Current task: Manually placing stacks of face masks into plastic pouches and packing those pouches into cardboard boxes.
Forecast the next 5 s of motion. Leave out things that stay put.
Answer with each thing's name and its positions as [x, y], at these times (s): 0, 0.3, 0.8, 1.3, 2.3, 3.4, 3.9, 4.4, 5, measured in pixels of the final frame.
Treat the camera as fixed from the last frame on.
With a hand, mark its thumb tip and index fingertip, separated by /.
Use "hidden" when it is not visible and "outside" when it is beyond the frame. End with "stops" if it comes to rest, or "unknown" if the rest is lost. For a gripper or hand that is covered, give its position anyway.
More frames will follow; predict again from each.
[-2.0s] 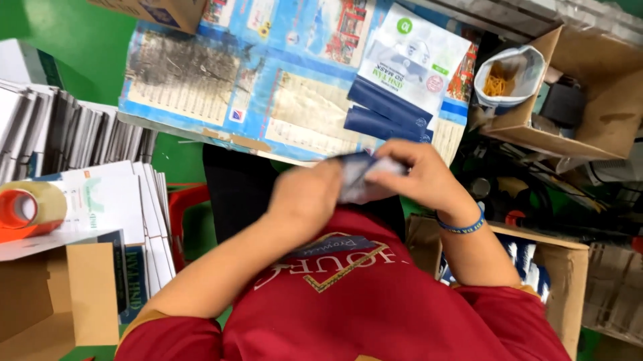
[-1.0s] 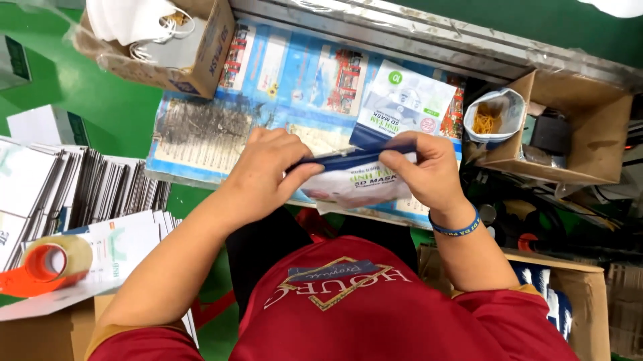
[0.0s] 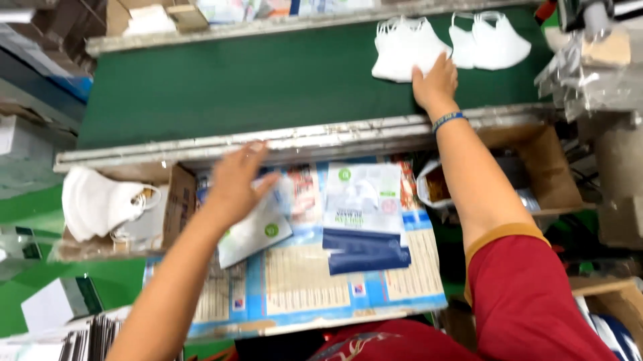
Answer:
white and blue mask pouch: [364, 206] [364, 206] [364, 206] [364, 206] [364, 206] [354, 181] [327, 230] [314, 273] [349, 337]
stack of white face masks: [409, 50] [352, 77] [288, 174] [269, 265] [296, 334] [329, 241] [283, 250] hidden hidden
left hand: [277, 177]/[265, 140] [345, 97]/[319, 89] unknown
right hand: [412, 69]/[443, 50] [362, 98]/[378, 84] [272, 185]/[260, 154] [262, 261]/[254, 240] [362, 227]/[361, 224] [367, 189]/[355, 186] [309, 237]/[300, 207] [306, 317]/[282, 288] [337, 278]/[334, 272]

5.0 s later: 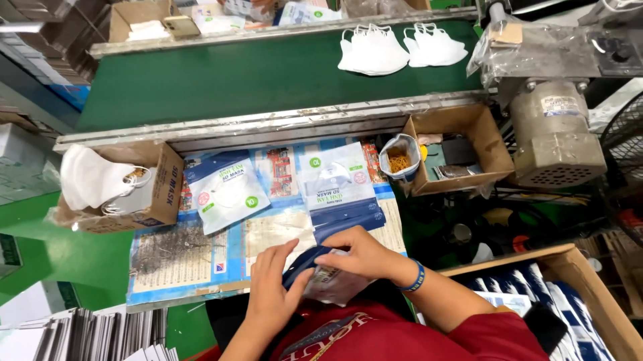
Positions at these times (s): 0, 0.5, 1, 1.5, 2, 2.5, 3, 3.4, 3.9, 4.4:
white and blue mask pouch: [332, 279] [320, 283] [264, 201] [243, 158] [231, 145] stops
white and blue mask pouch: [339, 186] [339, 186] [339, 186] [339, 186] [339, 186] [339, 186] [339, 186] [339, 186] [339, 186] [345, 159]
stack of white face masks: [373, 52] [373, 52] [373, 52] [373, 52] outside outside [279, 204] [277, 201] [281, 210] [350, 235]
left hand: [307, 271]/[297, 252] [298, 276]/[293, 273] [274, 213]/[248, 192] [263, 202]/[264, 183] [290, 127]/[265, 105] [301, 97]/[288, 77] [283, 243]/[273, 212] [283, 228]/[272, 206] [293, 223]/[289, 205] [356, 238]/[357, 229]
right hand: [323, 264]/[321, 261] [341, 253]/[334, 251] [375, 213]/[373, 188] [360, 103]/[375, 76] [316, 91]/[328, 80] [315, 89]/[324, 80] [295, 231]/[293, 210] [301, 231]/[296, 213] [380, 183]/[374, 174] [357, 195]/[359, 191]

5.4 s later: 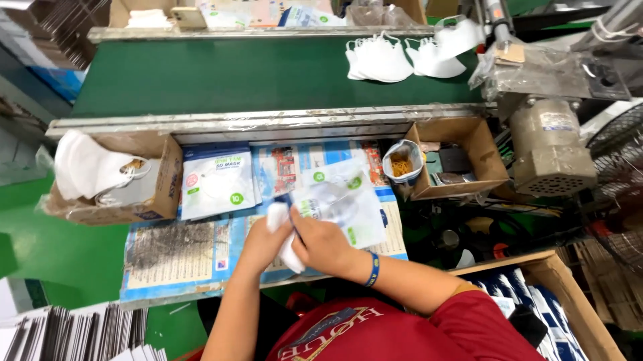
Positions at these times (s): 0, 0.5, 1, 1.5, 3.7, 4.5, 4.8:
white and blue mask pouch: [342, 211] [320, 252] [337, 260] [317, 268] [217, 141] stops
left hand: [288, 222]/[290, 216] [299, 285]/[309, 276] [308, 259]/[306, 252] [301, 258]/[293, 257] [273, 215]/[259, 197] [275, 207]/[263, 195] [278, 215]/[270, 202]
right hand: [297, 237]/[294, 206] [303, 303]/[282, 273] [321, 255]/[316, 243] [328, 249]/[327, 245] unknown

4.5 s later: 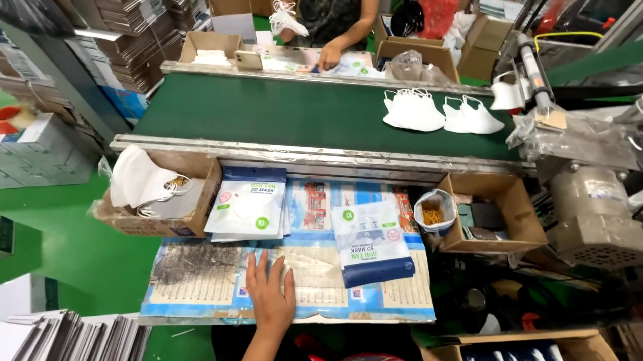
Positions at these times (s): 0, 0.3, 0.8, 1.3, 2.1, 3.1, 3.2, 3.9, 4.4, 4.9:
white and blue mask pouch: [372, 241] [372, 241] [372, 241] [372, 241] [372, 241] [372, 241] [372, 241] [384, 271] [380, 267] [391, 269]
stack of white face masks: [413, 111] [413, 111] [415, 124] [352, 129] [282, 248] [265, 312] [262, 325] [359, 356] stops
left hand: [290, 276]/[281, 261] [291, 284]/[286, 269] [295, 294]/[291, 281] [326, 155]/[307, 151] [286, 279]/[254, 218] [288, 339]/[294, 319] outside/[292, 346] outside outside/[382, 359] outside

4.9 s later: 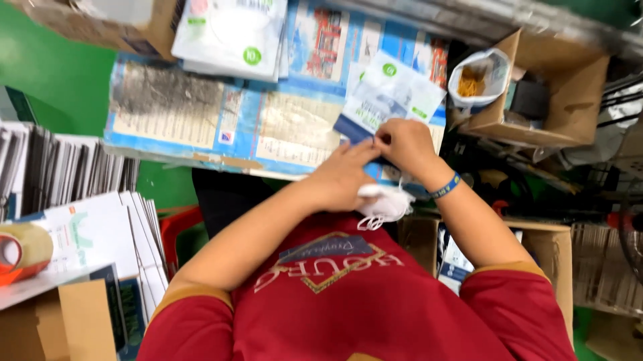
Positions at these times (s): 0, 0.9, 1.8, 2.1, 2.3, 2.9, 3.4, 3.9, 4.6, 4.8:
white and blue mask pouch: [390, 100] [403, 89] [421, 123] [347, 129] [337, 205] [348, 204] [340, 194] [233, 25] [225, 6] [225, 6]
stack of white face masks: [385, 204] [377, 202] [337, 158] [312, 152] hidden hidden hidden hidden hidden hidden
left hand: [370, 205]/[372, 191] [372, 199]/[368, 185] [337, 149]/[346, 130] [318, 156]/[329, 142] [342, 202]/[353, 197] [332, 196]/[322, 156] [324, 199]/[319, 190] outside outside outside
right hand: [379, 141]/[382, 139] [403, 114]/[408, 117] [371, 133]/[363, 116] [331, 158]/[328, 131] [321, 228]/[308, 188] [353, 186]/[345, 177] [358, 193]/[352, 186] [378, 139]/[372, 111] outside outside

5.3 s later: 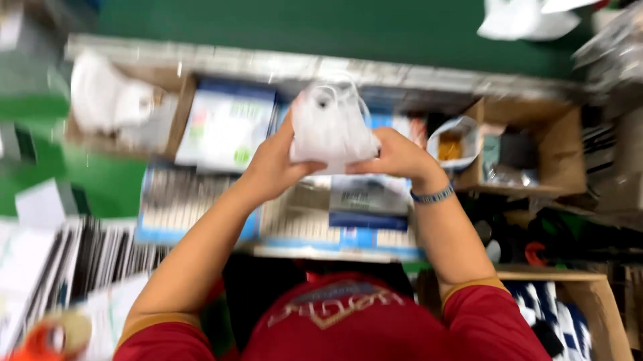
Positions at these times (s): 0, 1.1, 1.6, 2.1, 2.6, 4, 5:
white and blue mask pouch: [370, 199] [370, 199] [395, 165] [395, 168] [384, 171] [350, 253] [269, 233]
stack of white face masks: [332, 128] [343, 227] [389, 267] [389, 267] [355, 209] hidden hidden
left hand: [320, 167]/[300, 106] [321, 239]/[326, 223] [379, 263]/[387, 253] [374, 259]/[383, 251] [344, 206]/[359, 190] [342, 287]/[353, 287] [256, 197]/[245, 193]
right hand: [352, 170]/[344, 154] [354, 233]/[349, 217] [399, 200]/[405, 200] [405, 196]/[405, 179] [398, 187]/[386, 178] [360, 262]/[352, 246] [297, 183]/[299, 182]

